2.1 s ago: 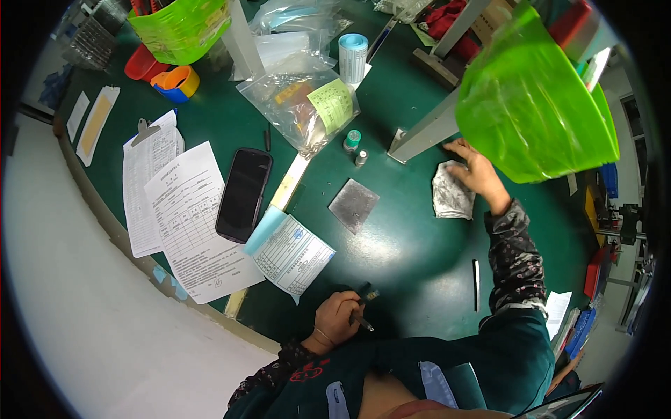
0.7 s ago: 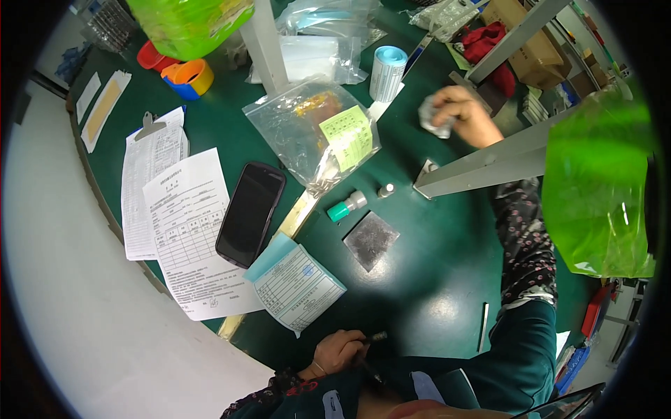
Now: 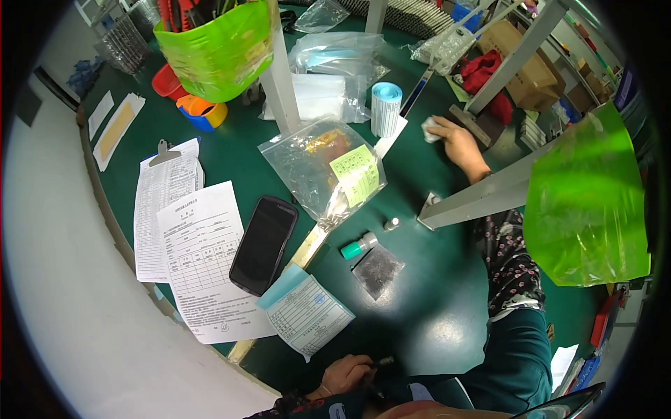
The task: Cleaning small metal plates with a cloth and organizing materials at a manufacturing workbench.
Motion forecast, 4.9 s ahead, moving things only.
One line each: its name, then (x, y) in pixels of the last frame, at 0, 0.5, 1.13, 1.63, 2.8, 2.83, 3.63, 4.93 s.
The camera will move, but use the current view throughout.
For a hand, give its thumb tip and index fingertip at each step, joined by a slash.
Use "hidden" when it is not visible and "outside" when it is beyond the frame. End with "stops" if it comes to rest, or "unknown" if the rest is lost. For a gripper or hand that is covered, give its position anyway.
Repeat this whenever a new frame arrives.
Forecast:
stained white wiping cloth: (431, 129) (453, 174) (458, 166) (462, 159) (507, 206) (507, 206) (492, 200) (451, 247)
long gray pen-shaped tool: (374, 392) hidden hidden (344, 370) (320, 372) (321, 372) (332, 375) (341, 374)
slim metal tube: (384, 361) (375, 357) (366, 356) (362, 351) (339, 354) (340, 354) (349, 355) (359, 354)
left hand: (371, 372)/(366, 371) (368, 367)/(361, 367) (358, 365)/(352, 367) (354, 362)/(349, 363) (323, 358)/(320, 353) (324, 359)/(322, 354) (338, 363)/(332, 367) (351, 363)/(349, 365)
right hand: (444, 140)/(424, 131) (466, 200)/(458, 184) (511, 148)/(502, 137) (482, 172)/(470, 159) (446, 128)/(457, 116) (455, 127)/(467, 117) (494, 205)/(494, 192) (466, 272)/(455, 272)

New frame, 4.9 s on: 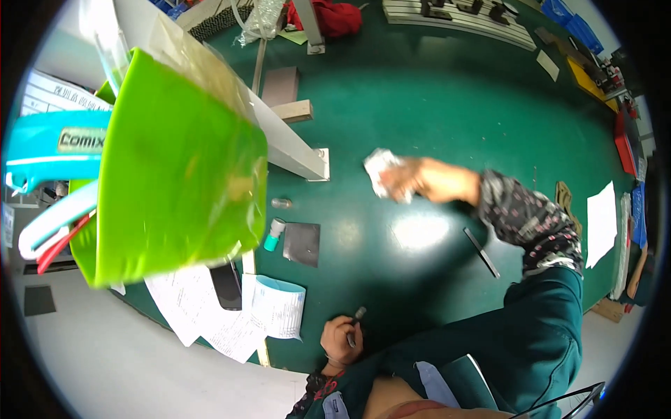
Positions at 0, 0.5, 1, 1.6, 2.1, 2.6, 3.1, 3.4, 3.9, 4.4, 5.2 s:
stained white wiping cloth: (386, 173) (439, 65) (509, 95) (582, 178) (573, 177) stops
olive brown rag: (566, 204) (566, 204) (566, 204) (566, 204) (566, 204) (582, 270) (543, 278) stops
stack of printed table sheets: (601, 223) (601, 223) (601, 223) (601, 223) (601, 223) (601, 223) (594, 223) (590, 216) (581, 215) (583, 213) (429, 286)
long gray pen-shaped tool: (351, 338) (350, 338) (333, 330) (314, 317) (297, 301) (322, 293) (380, 307) (428, 303) (466, 280) (433, 329) (305, 387)
slim metal tube: (359, 314) (360, 314) (349, 310) (339, 304) (325, 298) (361, 290) (419, 300) (463, 295) (492, 277) (453, 323) (310, 380)
small dirty gray-white rag: hidden hidden hidden hidden hidden (353, 322) (402, 335) (440, 331) (469, 315) (419, 357) (346, 398)
left hand: (357, 325)/(351, 328) (354, 324)/(350, 331) (345, 322)/(339, 328) (331, 315)/(327, 318) (315, 304)/(311, 309) (351, 295)/(342, 303) (400, 308)/(396, 316) (441, 304)/(438, 311) (472, 285)/(471, 292) (444, 328)/(440, 335) (319, 383)/(315, 389)
right hand: (413, 189)/(396, 198) (442, 81)/(428, 72) (515, 113)/(509, 100) (586, 199)/(591, 183) (560, 224)/(576, 207) (580, 271)/(583, 263) (590, 254)/(585, 264) (584, 239)/(588, 250) (585, 237)/(590, 244) (592, 246)/(594, 234) (496, 355)/(499, 315)

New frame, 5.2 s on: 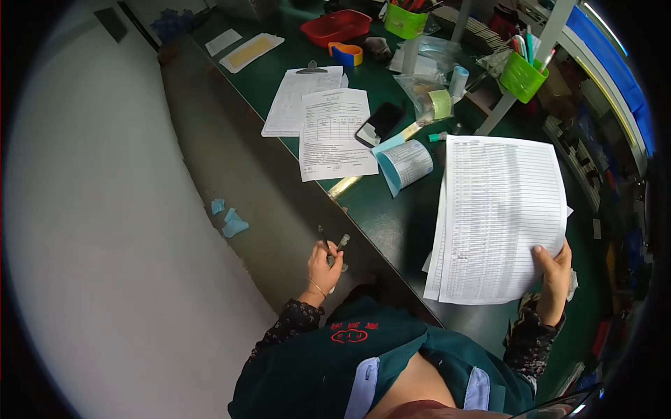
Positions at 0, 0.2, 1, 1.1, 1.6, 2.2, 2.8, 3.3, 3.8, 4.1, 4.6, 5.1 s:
stack of printed table sheets: (498, 218) (467, 201) (489, 237) (492, 241) (479, 242) (481, 264) (487, 257) (484, 240) (482, 257) stops
long gray pen-shaped tool: (326, 246) (297, 250) (317, 140) (316, 113) (322, 72) (440, 94) (458, 94) (481, 36) (531, 59) (539, 63) (551, 71) (551, 71)
slim metal tube: (344, 241) (318, 245) (353, 150) (349, 126) (351, 95) (445, 127) (464, 129) stops
clear plastic bag with green label: (428, 100) (428, 100) (428, 100) (428, 100) (428, 100) (428, 100) (428, 100) (428, 100) (428, 100) (428, 100) (420, 107) (389, 72)
small dirty gray-white rag: (339, 290) (316, 287) (345, 193) (339, 167) (331, 124) (411, 139) (423, 127) (432, 81) (492, 78) (486, 66) (395, 117) (352, 80)
left hand: (339, 254)/(332, 254) (317, 258)/(310, 259) (348, 163)/(339, 164) (344, 139)/(335, 139) (345, 103)/(338, 100) (436, 127)/(433, 120) (452, 119)/(447, 121) (461, 67)/(469, 77) (537, 73)/(527, 66) (520, 57)/(512, 48) (411, 98)/(406, 105) (364, 57)/(364, 56)
right hand: (535, 249)/(540, 229) (508, 231)/(512, 216) (530, 256)/(531, 250) (528, 262)/(529, 253) (505, 272)/(511, 263) (494, 306)/(500, 300) (494, 299)/(499, 295) (493, 285)/(498, 281) (483, 300)/(489, 296) (485, 299)/(491, 293) (489, 295)/(493, 290) (492, 289)/(497, 286)

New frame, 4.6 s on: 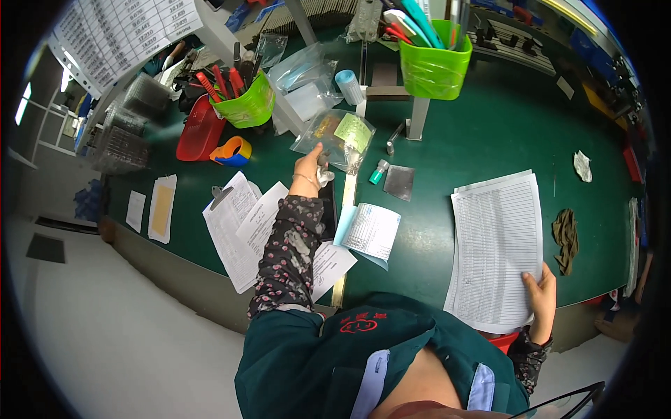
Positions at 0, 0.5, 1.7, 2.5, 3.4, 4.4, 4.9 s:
stack of printed table sheets: (496, 251) (495, 249) (494, 247) (541, 245) (533, 256) stops
clear plastic bag with green label: (337, 138) (280, 143) (261, 160) stops
small bottle with green cap: (379, 172) (379, 172) (379, 172) (379, 172) (371, 168) (383, 113) (385, 109)
small dirty gray-white rag: (324, 174) (258, 193) (285, 201) (458, 259) hidden hidden hidden
black pen cap: (322, 163) (322, 163) (286, 159) (463, 249) hidden hidden hidden
left hand: (322, 143)/(323, 153) (246, 158)/(246, 156) (291, 164)/(283, 157) (465, 258)/(465, 243) (369, 179)/(358, 167) (377, 114)/(376, 103) (381, 124)/(376, 113)
right hand: (524, 274)/(526, 263) (524, 266)/(526, 254) (524, 264)/(525, 250) (569, 273)/(570, 263) (561, 280)/(563, 270) unknown

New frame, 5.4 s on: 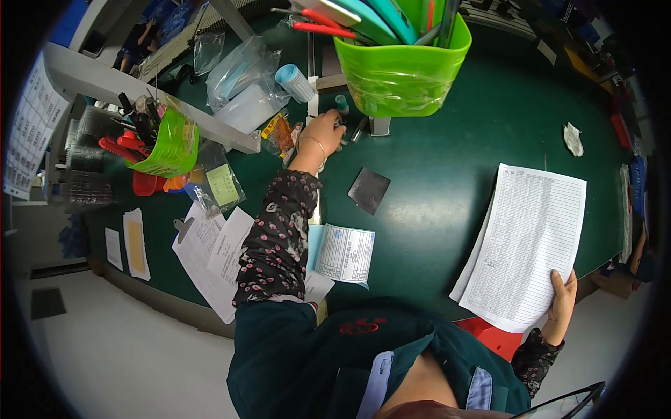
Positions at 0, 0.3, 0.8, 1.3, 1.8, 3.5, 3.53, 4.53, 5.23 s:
stack of printed table sheets: (523, 245) (526, 248) (524, 245) (535, 253) (500, 258) (328, 74) stops
slim metal tube: (359, 129) (365, 132) (371, 116) (371, 116) hidden hidden hidden hidden hidden
small silver vial: (344, 141) (350, 134) (361, 120) (361, 120) hidden hidden hidden hidden hidden
orange and yellow snack packets: (280, 135) (280, 135) (284, 124) (295, 112) (336, 113) (341, 118) stops
black smartphone: (276, 219) (276, 219) (276, 219) (276, 219) (276, 219) (284, 220) (284, 219) (282, 206) (269, 93)
curled blue paper form: (342, 253) (342, 253) (342, 253) (342, 253) (342, 253) (332, 249) (334, 248) (419, 229) (465, 238)
small dirty gray-white rag: hidden hidden hidden hidden hidden hidden hidden (288, 254) (303, 221)
left hand: (342, 129)/(335, 119) (367, 120)/(362, 107) (299, 133)/(278, 128) (308, 119)/(302, 117) (370, 122)/(359, 111) (313, 242)/(273, 225) (313, 242)/(273, 224) (288, 217)/(282, 199) (300, 108)/(253, 107)
right hand: (554, 272)/(555, 260) (554, 269)/(555, 258) (553, 268)/(557, 252) (565, 279)/(569, 263) (546, 290)/(547, 276) (358, 271)/(344, 220) (362, 267)/(352, 215) (431, 247)/(432, 213) (475, 263)/(479, 229)

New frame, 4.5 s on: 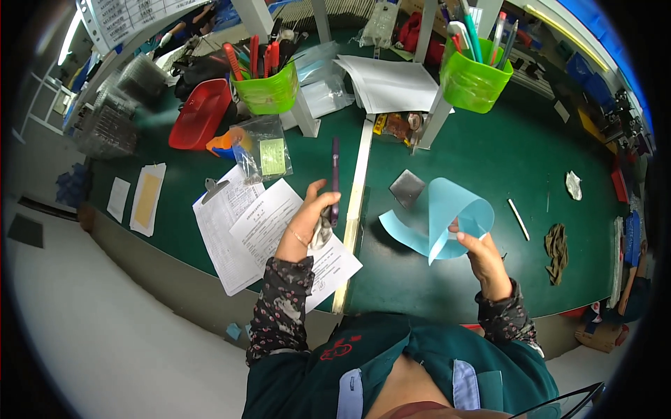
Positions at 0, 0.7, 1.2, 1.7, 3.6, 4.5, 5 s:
black smartphone: (334, 181) (336, 90) (346, 104) stops
curled blue paper form: (453, 218) (487, 234) (490, 205) (424, 225) (502, 264) (519, 259) (516, 275)
small dirty gray-white rag: (321, 233) (344, 204) (360, 184) (394, 305) (456, 285) (461, 303) (449, 313)
left hand: (336, 193)/(326, 183) (356, 112)/(315, 100) (369, 180)/(358, 150) (417, 290)/(414, 240) (457, 275)/(457, 267) (489, 303)/(477, 259) (464, 272)/(466, 274)
right hand: (460, 237)/(459, 214) (493, 257)/(494, 237) (494, 225)/(480, 212) (404, 284)/(450, 214) (487, 279)/(521, 235) (503, 278)/(498, 267) (542, 262)/(526, 219)

